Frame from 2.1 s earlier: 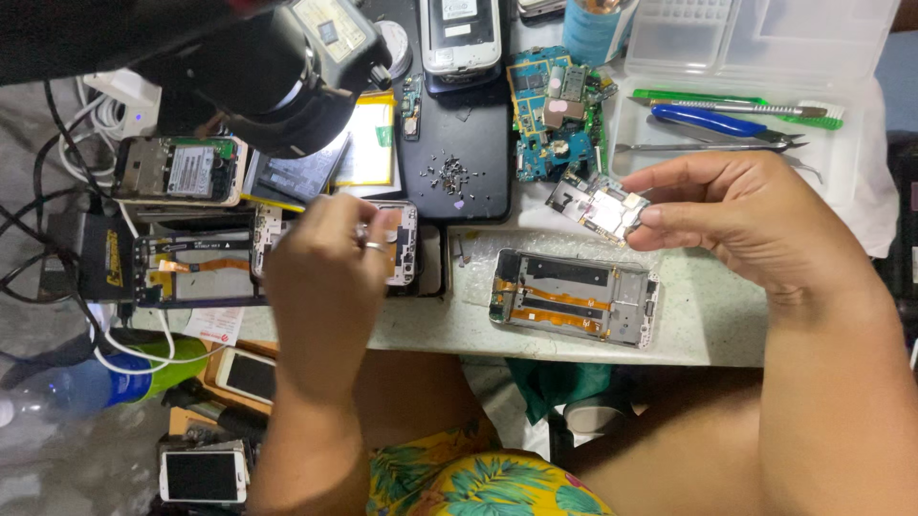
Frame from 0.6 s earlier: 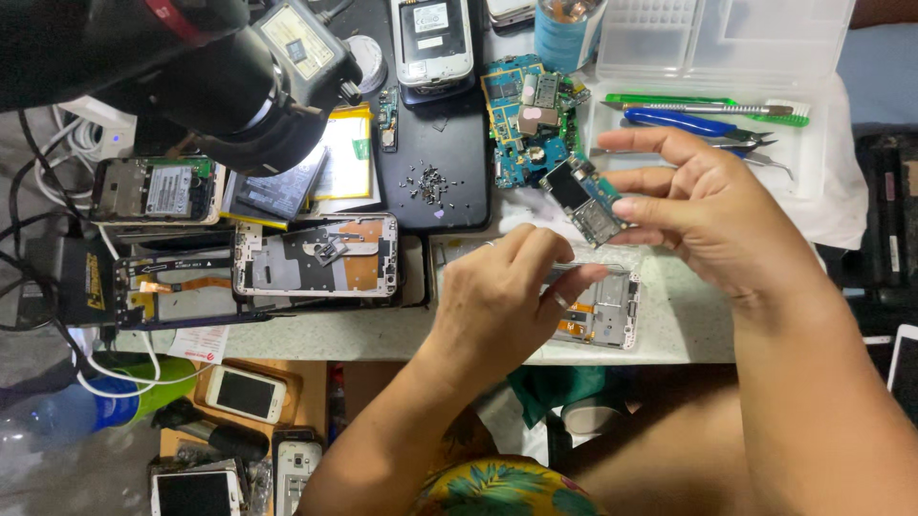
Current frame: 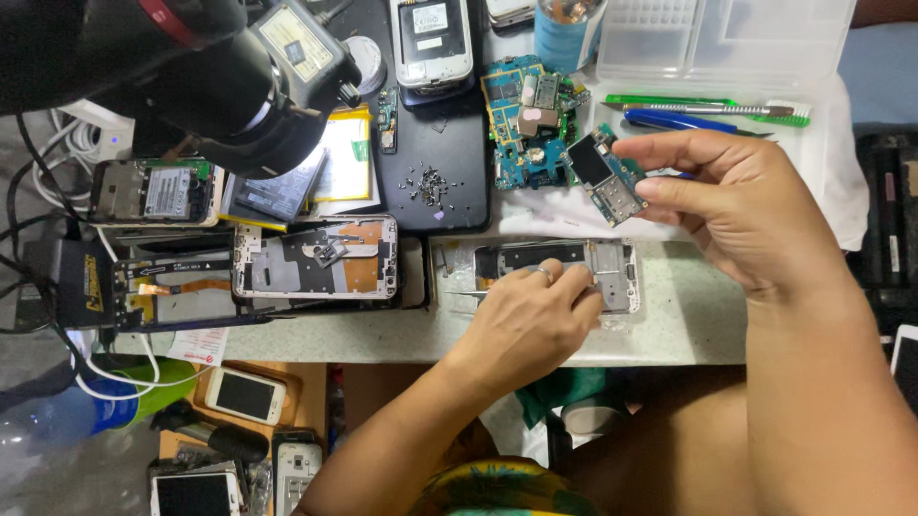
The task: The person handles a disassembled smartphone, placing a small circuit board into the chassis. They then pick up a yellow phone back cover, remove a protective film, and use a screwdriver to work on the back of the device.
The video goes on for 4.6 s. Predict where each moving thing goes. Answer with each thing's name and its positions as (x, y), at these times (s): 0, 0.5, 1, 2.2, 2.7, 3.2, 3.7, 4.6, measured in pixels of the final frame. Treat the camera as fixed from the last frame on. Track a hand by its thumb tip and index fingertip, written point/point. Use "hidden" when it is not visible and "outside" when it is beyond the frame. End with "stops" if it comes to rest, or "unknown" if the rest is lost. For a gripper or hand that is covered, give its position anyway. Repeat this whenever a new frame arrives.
small phone circuit board: (605, 176) (608, 178) (857, 46) (620, 214) (616, 209) (613, 207) (605, 227) (598, 215)
red-capped screwdriver: (480, 294) (612, 291) (631, 252) (687, 129) stops
left hand: (592, 325)/(584, 308) (623, 313)/(624, 268) (596, 262)/(596, 250) (574, 225)/(585, 185) (575, 219)/(592, 184) (584, 202)/(581, 182) (541, 171)/(531, 157) outside
right hand: (644, 188)/(633, 149) (649, 196)/(632, 150) (881, 89)/(898, 22) (631, 233)/(618, 162) (630, 223)/(618, 167) (622, 221)/(609, 177) (616, 241)/(598, 202) (618, 234)/(595, 186)

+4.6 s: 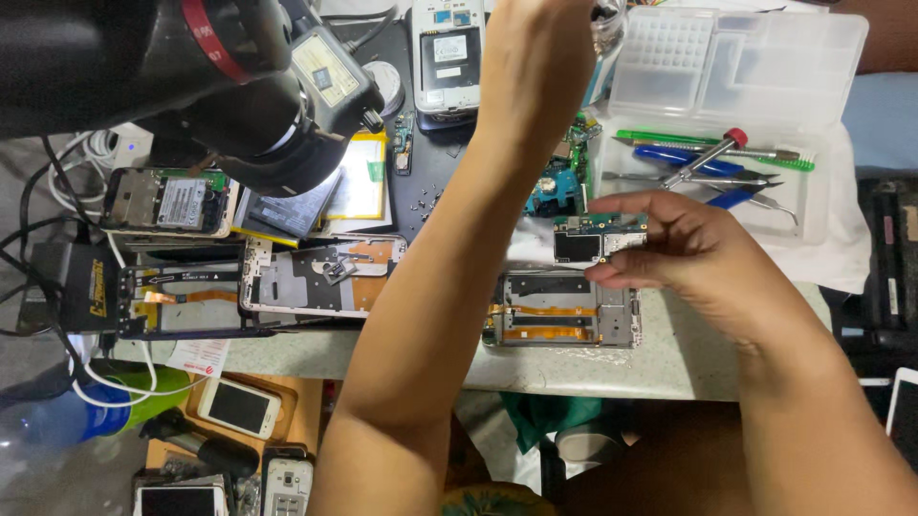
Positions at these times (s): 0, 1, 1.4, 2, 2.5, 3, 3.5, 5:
small phone circuit board: (600, 238) (595, 228) (596, 226) (608, 218) (604, 215) (597, 231) (541, 159) (556, 133)
phone chassis with orange flex cables: (561, 308) (561, 308) (561, 308) (561, 308) (561, 308) (561, 308) (561, 308) (554, 250)
left hand: outside (570, 250)/(569, 186) (569, 247)/(570, 186) (577, 246)/(578, 205) (588, 251)/(584, 265) (567, 234)/(577, 221) (535, 175)/(522, 154) (495, 284)/(532, 272)
right hand: (619, 257)/(597, 210) (653, 232)/(637, 175) (650, 237)/(633, 182) (656, 219)/(641, 184) (632, 220)/(624, 189) (647, 217)/(620, 191) (646, 221)/(659, 231) (700, 186)/(657, 187)

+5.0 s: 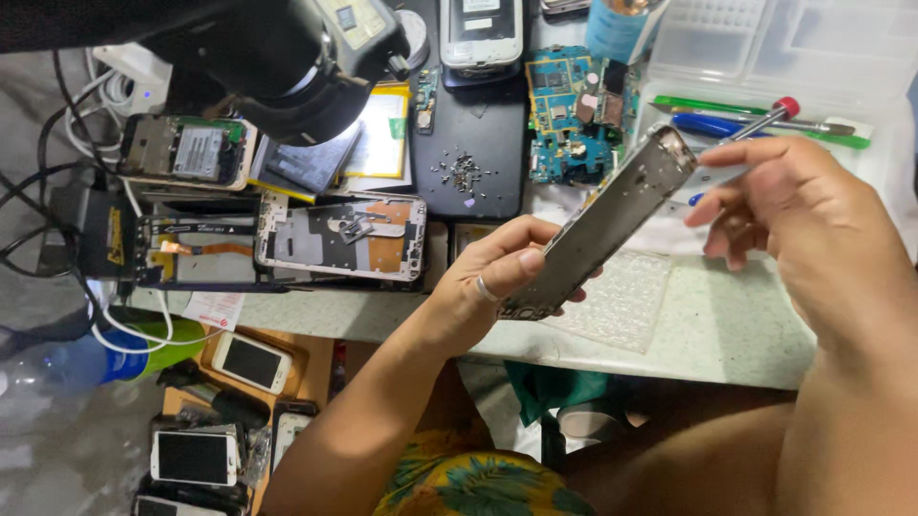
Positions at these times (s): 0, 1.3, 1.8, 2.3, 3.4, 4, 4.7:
phone chassis with orange flex cables: (600, 224) (342, 246) (336, 244) (337, 236) stops
white smartphone body: (251, 363) (251, 363) (251, 363) (242, 362) (304, 415) (578, 233) (598, 228)
yellowish phone back cover: hidden hidden hidden hidden (308, 417) (578, 233) (598, 229)
bubble wrap sheet: (602, 298) (540, 293) (537, 299) (536, 300) (550, 292) (598, 311) (598, 311)
left hand: (536, 255)/(572, 247) (313, 297)/(303, 249) (295, 289)/(281, 251) (266, 385)/(242, 355) (279, 428)/(289, 383) (540, 271)/(525, 227) (578, 305)/(532, 208)
right hand: (770, 161)/(716, 163) (610, 324)/(580, 281) (597, 325)/(580, 285) (577, 316)/(578, 285) (594, 289)/(587, 272) (665, 203)/(647, 185) (679, 195)/(661, 165)

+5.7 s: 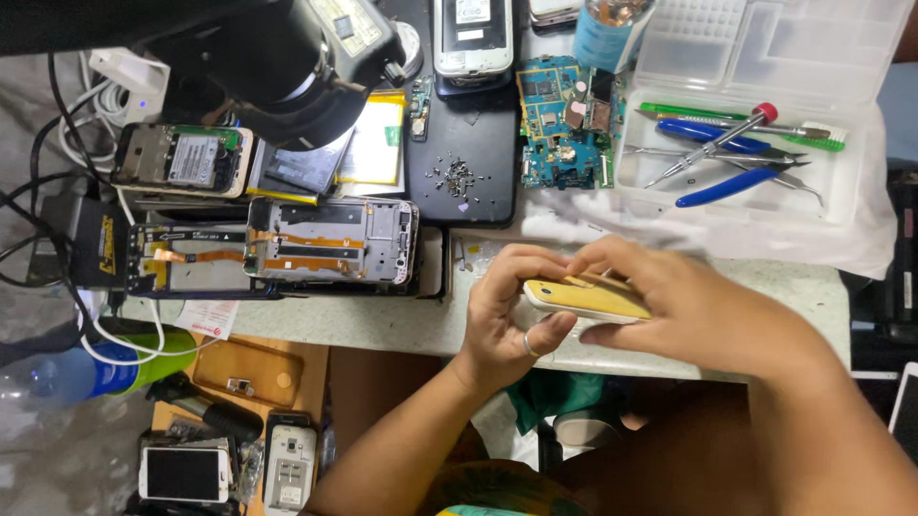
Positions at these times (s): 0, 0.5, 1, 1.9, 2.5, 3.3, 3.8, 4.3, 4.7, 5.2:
thin metal pry tool: (706, 155) (706, 155) (660, 161) (540, 179) (484, 357) (486, 376) (534, 416) (530, 410) (523, 403) (511, 391)
left hand: (575, 318)/(562, 272) (625, 214)/(622, 204) (717, 137)/(707, 144) (534, 227)/(536, 178) (523, 349)/(496, 339) (527, 365)/(527, 351) (560, 387)/(543, 398) (555, 381)/(536, 388) (554, 373)/(536, 381) (549, 349)/(535, 360)

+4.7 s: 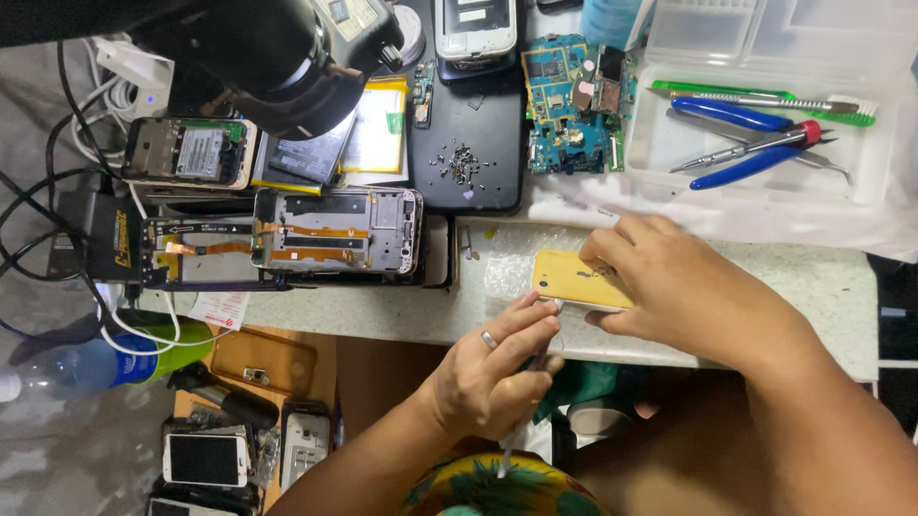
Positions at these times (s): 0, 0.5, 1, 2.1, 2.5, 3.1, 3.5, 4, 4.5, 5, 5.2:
yellowish phone back cover: (588, 280) (584, 275) (585, 276) (584, 273) (583, 269) (687, 201) (706, 169) (612, 225) (489, 288) (319, 237) (320, 228)
thin metal pry tool: (526, 394) (512, 381) (501, 372) (521, 358) (535, 303) (517, 379) (519, 345) (493, 313) (450, 377) (327, 325) (330, 312)
left hand: (554, 364)/(535, 372) (549, 340)/(534, 351) (541, 349)/(529, 343) (540, 335)/(558, 323) (540, 345)/(537, 338) (541, 333)/(529, 333) (531, 339)/(535, 332) (556, 316)/(544, 286) (481, 344)/(498, 311) (305, 280)/(322, 250) (305, 299)/(324, 248)
right hand: (601, 323)/(588, 258) (603, 325)/(587, 260) (607, 320)/(585, 261) (571, 333)/(582, 254) (568, 333)/(577, 229) (650, 233)/(640, 171) (824, 122)/(647, 157) (626, 222)/(583, 181) (541, 276)/(539, 242) (611, 230)/(595, 220) (657, 215)/(644, 212)

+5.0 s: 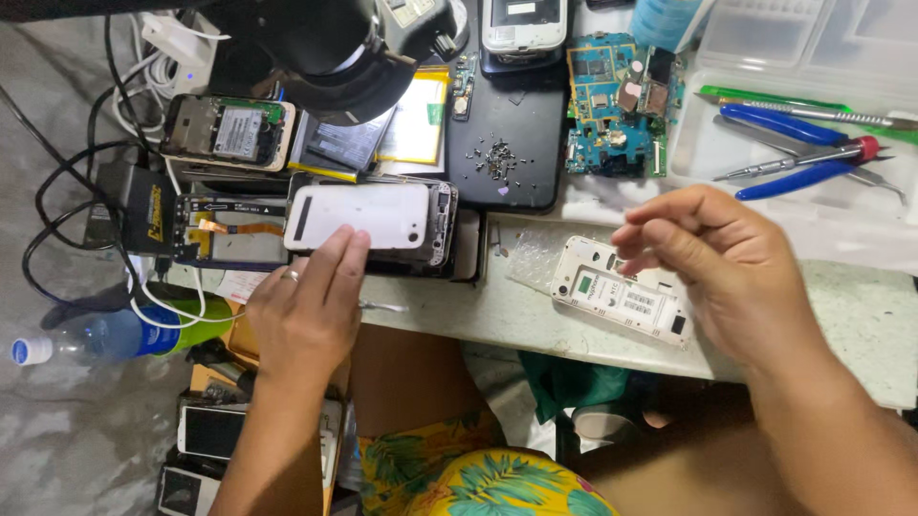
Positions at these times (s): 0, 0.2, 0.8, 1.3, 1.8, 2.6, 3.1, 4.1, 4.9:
red-capped screwdriver: (799, 162) (799, 162) (799, 162) (799, 162) (799, 162) (799, 162) (799, 162) (799, 162) (650, 145)
white smartphone body: (624, 291) (624, 291) (630, 286) (630, 287) (647, 293) (647, 290) (637, 282) (647, 292) (646, 286)
thin metal pry tool: (359, 305) (361, 292) (549, 339) (548, 349) (551, 371) (550, 371) (546, 370) hidden (833, 104)
left hand: (339, 259)/(359, 230) (337, 278)/(360, 228) (563, 310)/(558, 285) (565, 309)/(550, 305) (555, 337)/(561, 328) (567, 329)/(561, 318) (570, 327)/(534, 338) (791, 146)/(818, 118) (672, 187)/(627, 95)
right hand: (657, 229)/(639, 217) (707, 217)/(692, 213) (650, 333)/(659, 255) (651, 337)/(659, 255) (687, 337)/(678, 257) (685, 331)/(683, 251) (670, 327)/(668, 248) (668, 338)/(657, 243) (640, 335)/(655, 249)

